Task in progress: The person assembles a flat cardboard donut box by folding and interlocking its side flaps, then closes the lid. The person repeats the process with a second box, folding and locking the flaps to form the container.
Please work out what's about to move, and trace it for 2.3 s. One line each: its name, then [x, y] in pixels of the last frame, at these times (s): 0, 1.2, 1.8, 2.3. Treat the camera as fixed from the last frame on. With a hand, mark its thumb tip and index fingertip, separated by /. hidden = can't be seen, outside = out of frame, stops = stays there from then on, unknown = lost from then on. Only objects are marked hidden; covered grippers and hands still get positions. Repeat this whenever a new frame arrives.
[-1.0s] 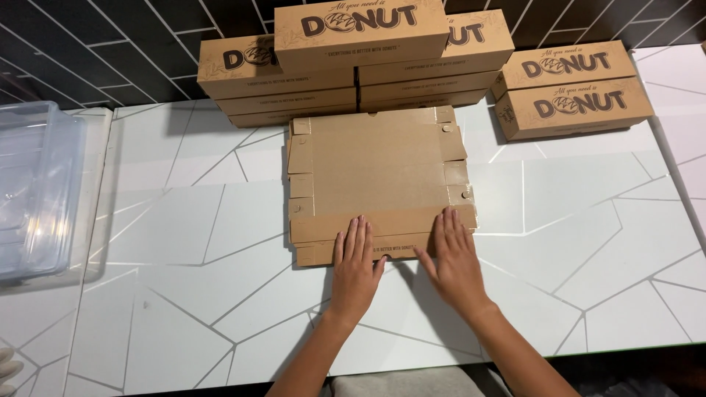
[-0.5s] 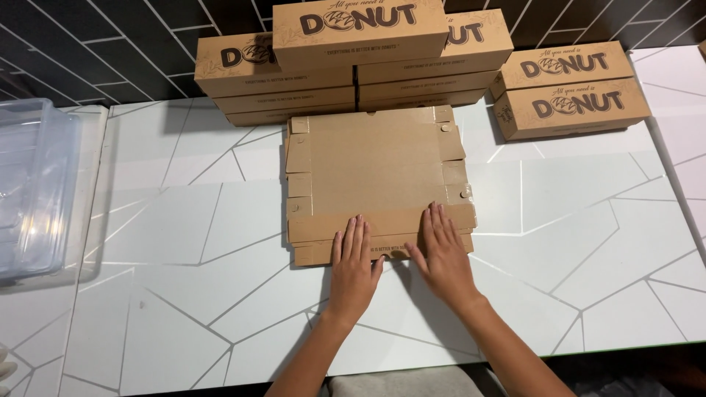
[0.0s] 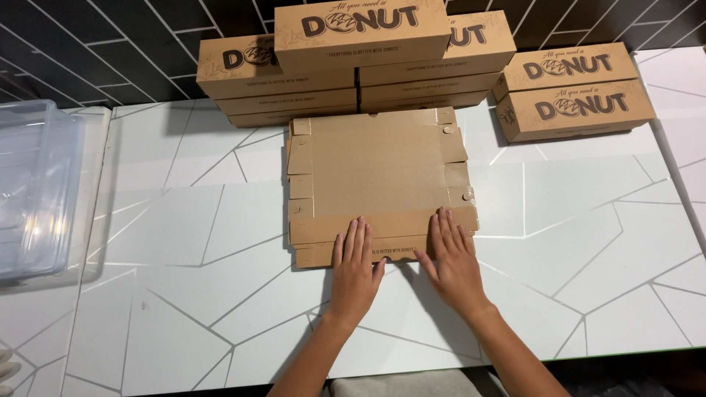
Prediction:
left hand: [384, 260]/[370, 227] [360, 255]/[336, 224] [349, 251]/[320, 222] [355, 250]/[326, 220]
right hand: [413, 252]/[432, 217] [387, 258]/[399, 219] stops

